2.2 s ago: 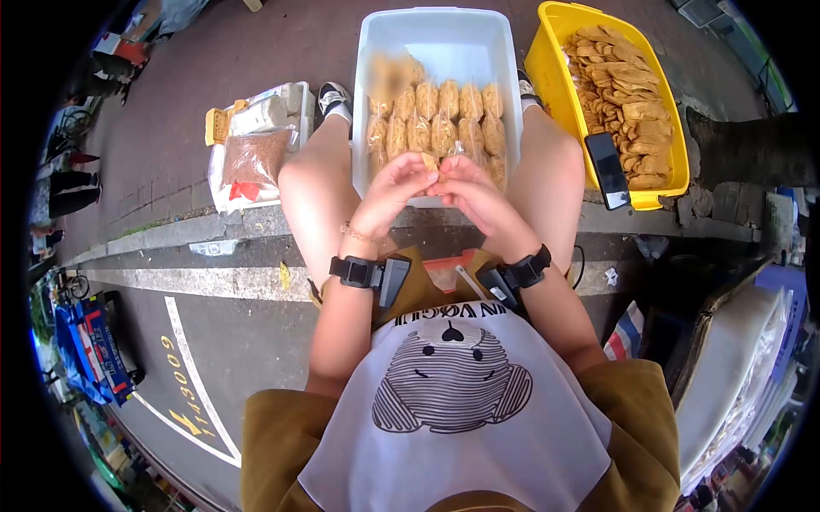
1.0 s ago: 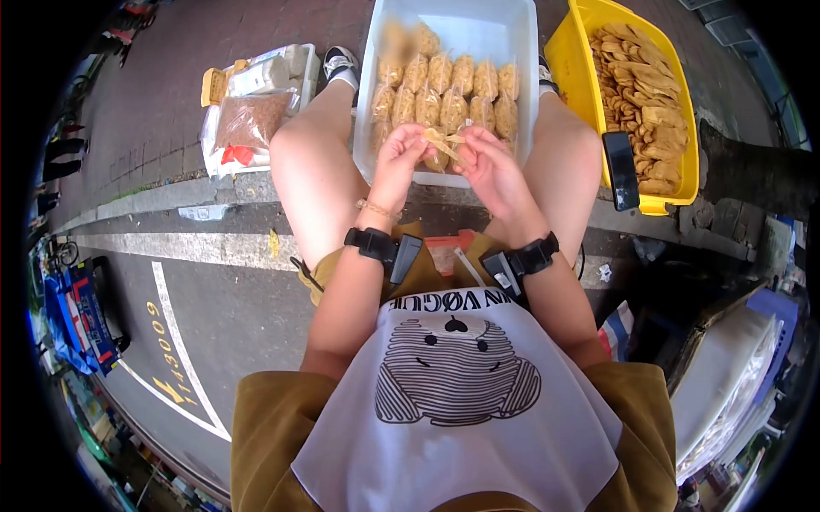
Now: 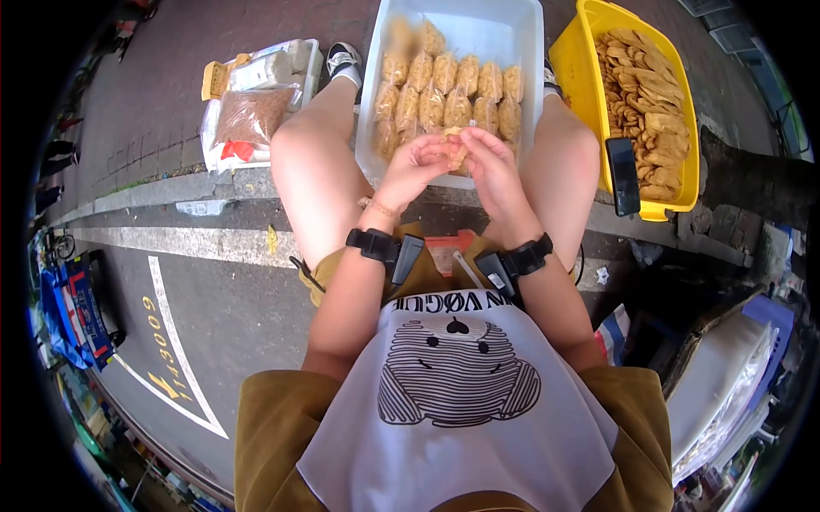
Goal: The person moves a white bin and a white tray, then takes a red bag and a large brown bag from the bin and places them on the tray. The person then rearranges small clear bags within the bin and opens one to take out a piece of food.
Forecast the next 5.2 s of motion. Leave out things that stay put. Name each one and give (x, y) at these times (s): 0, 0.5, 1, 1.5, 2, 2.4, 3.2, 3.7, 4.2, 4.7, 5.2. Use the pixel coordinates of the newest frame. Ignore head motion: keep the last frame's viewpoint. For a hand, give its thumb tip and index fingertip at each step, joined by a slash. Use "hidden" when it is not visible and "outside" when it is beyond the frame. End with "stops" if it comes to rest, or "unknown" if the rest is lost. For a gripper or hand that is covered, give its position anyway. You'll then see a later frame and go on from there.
thin yellow strip of food: (455, 145) (442, 132) (439, 137) (440, 149) (449, 143) (456, 148) (460, 136) (462, 143) (446, 145) (439, 160) hidden
left hand: (449, 154)/(447, 136) (416, 128)/(418, 112) (406, 128)/(413, 115) (407, 131)/(410, 136) (425, 132)/(428, 142) (436, 140)/(430, 134) (449, 149)/(448, 141) (449, 155)/(461, 151) (438, 143)/(445, 143) (444, 164)/(445, 163) (443, 198)/(441, 194)
right hand: (468, 132)/(458, 128) (473, 131)/(463, 119) (468, 134)/(464, 136) (469, 138)/(464, 143) (475, 134)/(478, 144) (479, 131)/(487, 133) (468, 137)/(465, 131) (470, 133)/(471, 126) (449, 146)/(453, 137) (442, 164)/(442, 156) (450, 151)/(454, 156)

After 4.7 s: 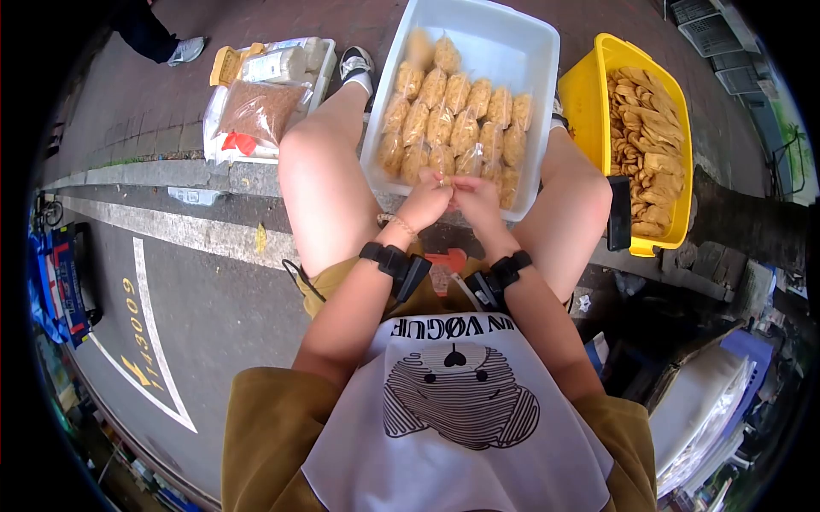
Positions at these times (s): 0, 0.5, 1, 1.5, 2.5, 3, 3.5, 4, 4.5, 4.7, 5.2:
small clear zip bag of snacks: (389, 154) (389, 154) (389, 154) (391, 143) (455, 140) (509, 212) (500, 197) (491, 198) (473, 197) (470, 195) (479, 206)
left hand: (452, 186)/(453, 185) (445, 219)/(443, 214) (430, 172)/(433, 166) (407, 154)/(405, 143) (463, 179)/(463, 182) (534, 271)/(521, 271) (517, 250)/(511, 256) (496, 231)/(497, 244) (483, 231)/(480, 247) (483, 229)/(479, 243) (444, 204)/(440, 214)
right hand: (448, 185)/(448, 177) (454, 172)/(457, 177) (447, 171)/(448, 170) (448, 169)/(451, 173) (519, 171)/(513, 184) (535, 250)/(534, 260) (527, 237)/(522, 249) (508, 233)/(500, 244) (481, 248)/(498, 252) (482, 239)/(483, 247) (521, 208)/(531, 221)

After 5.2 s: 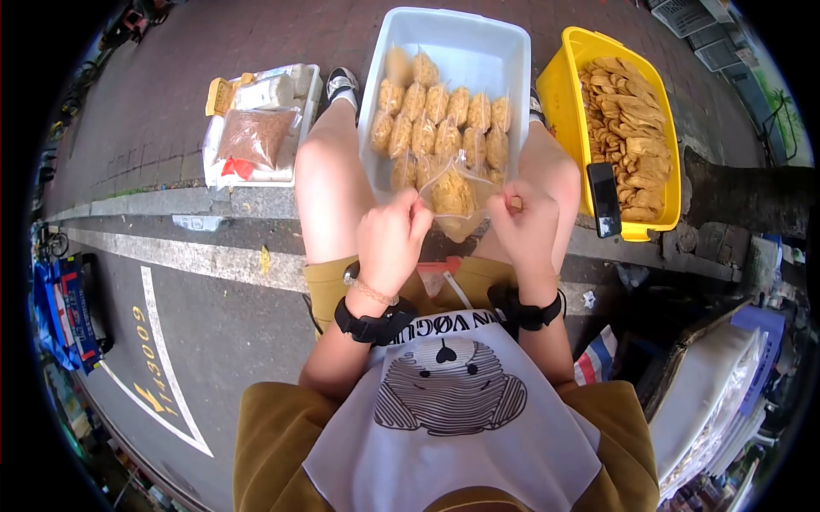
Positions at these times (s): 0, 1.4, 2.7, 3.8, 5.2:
small clear zip bag of snacks: (454, 201) (444, 216) (423, 221) (420, 208) (435, 192)
left hand: (417, 202)/(415, 211) (418, 236)/(407, 134) (420, 185)/(421, 176) (420, 181)/(420, 171) (402, 155)/(411, 154)
right hand: (490, 197)/(502, 208) (481, 232)/(483, 221) outside (446, 160)/(462, 132) (476, 152)/(477, 154)

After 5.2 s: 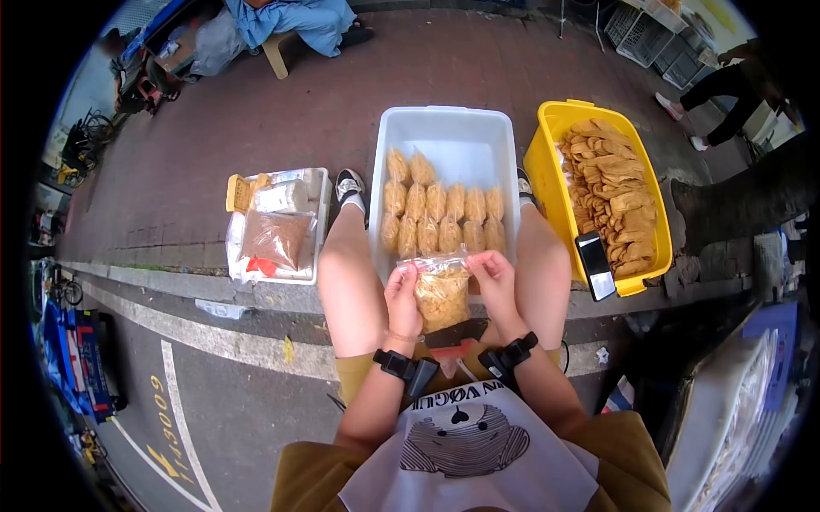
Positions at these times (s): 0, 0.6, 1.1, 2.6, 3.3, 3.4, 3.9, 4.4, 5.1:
small clear zip bag of snacks: (441, 293) (446, 291) (444, 297) (446, 291) (443, 279) (440, 284) (391, 266) (392, 270) hidden
small clear snack bag: (407, 237) (407, 237) (407, 237) (407, 237) (407, 237) (407, 237) (407, 237) (407, 237) (409, 220)
left hand: (410, 264)/(418, 262) (437, 274)/(437, 265) (433, 273)/(432, 266) (451, 278)/(448, 275) (414, 262)/(420, 264) (412, 262)/(417, 264) (395, 265)/(383, 250) (407, 268)/(397, 257) (425, 243)/(385, 233)
right hand: (471, 255)/(472, 256) (465, 262)/(465, 257) (458, 268)/(457, 264) (457, 277)/(461, 274) (471, 266)/(478, 268) (469, 269)/(479, 271) (404, 298)/(407, 293) (430, 264)/(447, 249) (467, 246)/(502, 236)

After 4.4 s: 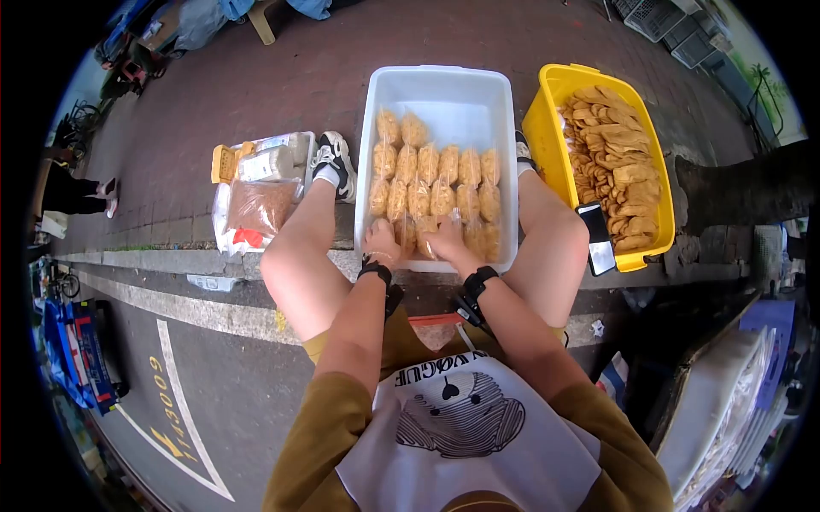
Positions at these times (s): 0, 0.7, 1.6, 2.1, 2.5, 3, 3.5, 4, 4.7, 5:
small clear zip bag of snacks: (381, 237) hidden hidden hidden hidden (387, 197) stops
small clear snack bag: (388, 127) (388, 127) (396, 86) (383, 85) stops
small clear snack bag: (414, 129) (414, 129) (418, 92) (396, 94) stops
small clear snack bag: (383, 159) (383, 159) (389, 113) (380, 116) stops
small clear snack bag: (406, 164) (406, 164) (408, 118) (400, 121) stops
small clear snack bag: (428, 163) (428, 163) (429, 116) (425, 116) (425, 116) (425, 116) (425, 116) (425, 116) (425, 116) (413, 114)
small clear snack bag: (448, 164) (448, 164) (443, 97) (436, 78) (436, 78) (436, 78) (429, 79) (429, 83) (414, 89) (414, 89)
small clear snack bag: (469, 166) (469, 166) (464, 97) (464, 91) (464, 91) (464, 91) (453, 76) (417, 53) stops
small clear snack bag: (489, 165) (489, 165) (483, 96) (484, 94) (484, 94) (484, 94) (484, 94) (484, 94) (468, 85) (450, 81)
small clear snack bag: (378, 196) (380, 178) (384, 135) (377, 150) stops
small clear snack bag: (397, 201) (398, 181) (401, 140) (397, 157) stops
small clear snack bag: (419, 198) (419, 180) (422, 140) (421, 146) (421, 146) (421, 146) (421, 146) (421, 146) (418, 156) (417, 159)
small clear snack bag: (442, 200) (442, 200) (446, 146) (447, 144) (446, 122) (439, 120) stops
small clear snack bag: (468, 202) (464, 186) (461, 121) stops
small clear snack bag: (489, 201) (486, 183) (484, 119) (484, 123) stops
small clear snack bag: (450, 236) (450, 236) (466, 178) stops
left hand: (396, 235)/(386, 223) (415, 208)/(373, 198) (418, 151)/(378, 149) (419, 160)/(381, 152) (413, 172)/(406, 159) (428, 189)/(412, 171) (434, 179)/(417, 169) (443, 176)/(424, 173) (425, 147)/(403, 151) (448, 90)/(437, 72)
right hand: (420, 231)/(438, 215) (460, 211)/(498, 202) (463, 137)/(495, 127) (466, 136)/(501, 139) (457, 120)/(453, 126) (458, 141)/(455, 142) (437, 89)/(447, 81) (424, 89)/(446, 93) (455, 81)/(473, 84) (461, 73)/(461, 83)

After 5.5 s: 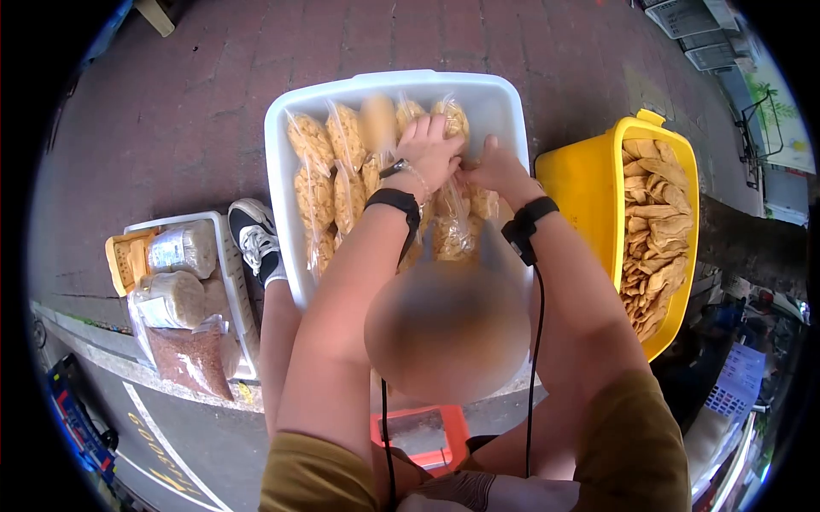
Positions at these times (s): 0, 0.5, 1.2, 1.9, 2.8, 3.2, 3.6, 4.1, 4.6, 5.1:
small clear snack bag: (483, 198) (480, 167) (475, 111) (478, 124) stops
small clear snack bag: (455, 239) (455, 239) (455, 239) (486, 234) (481, 182) stops
small clear snack bag: (381, 357) (381, 357) (381, 357) (381, 357) (380, 350) (382, 354) (383, 341) (402, 301) (410, 309) (458, 292)
small clear snack bag: (414, 355) (414, 355) (414, 355) (414, 355) (419, 350) (412, 350) (417, 338) (436, 305) (439, 326) (484, 293)
small clear snack bag: (463, 342) (463, 342) (463, 342) (463, 342) (462, 333) (463, 347) (457, 340) (484, 311) (461, 248) (438, 267)
small clear snack bag: (489, 341) (489, 341) hidden hidden (494, 330) (497, 339) (487, 332) (515, 302) (493, 232) (467, 258)
left hand: (458, 155)/(462, 135) (449, 152)/(453, 125) (453, 143)/(454, 129) (446, 197)/(456, 194) (413, 344)/(382, 333) (426, 377)/(377, 352) (434, 372)/(408, 361) (429, 335)/(422, 339) (429, 349)/(424, 346) (480, 315)/(476, 311)
right hand: (472, 163)/(485, 153) (464, 172)/(481, 145) (465, 119)/(482, 100) (473, 248)/(502, 230) (462, 338)/(478, 318) (474, 355)/(493, 334) (463, 356)/(485, 345) (488, 320)/(510, 301) (465, 249)/(487, 234) (497, 264)/(506, 244)

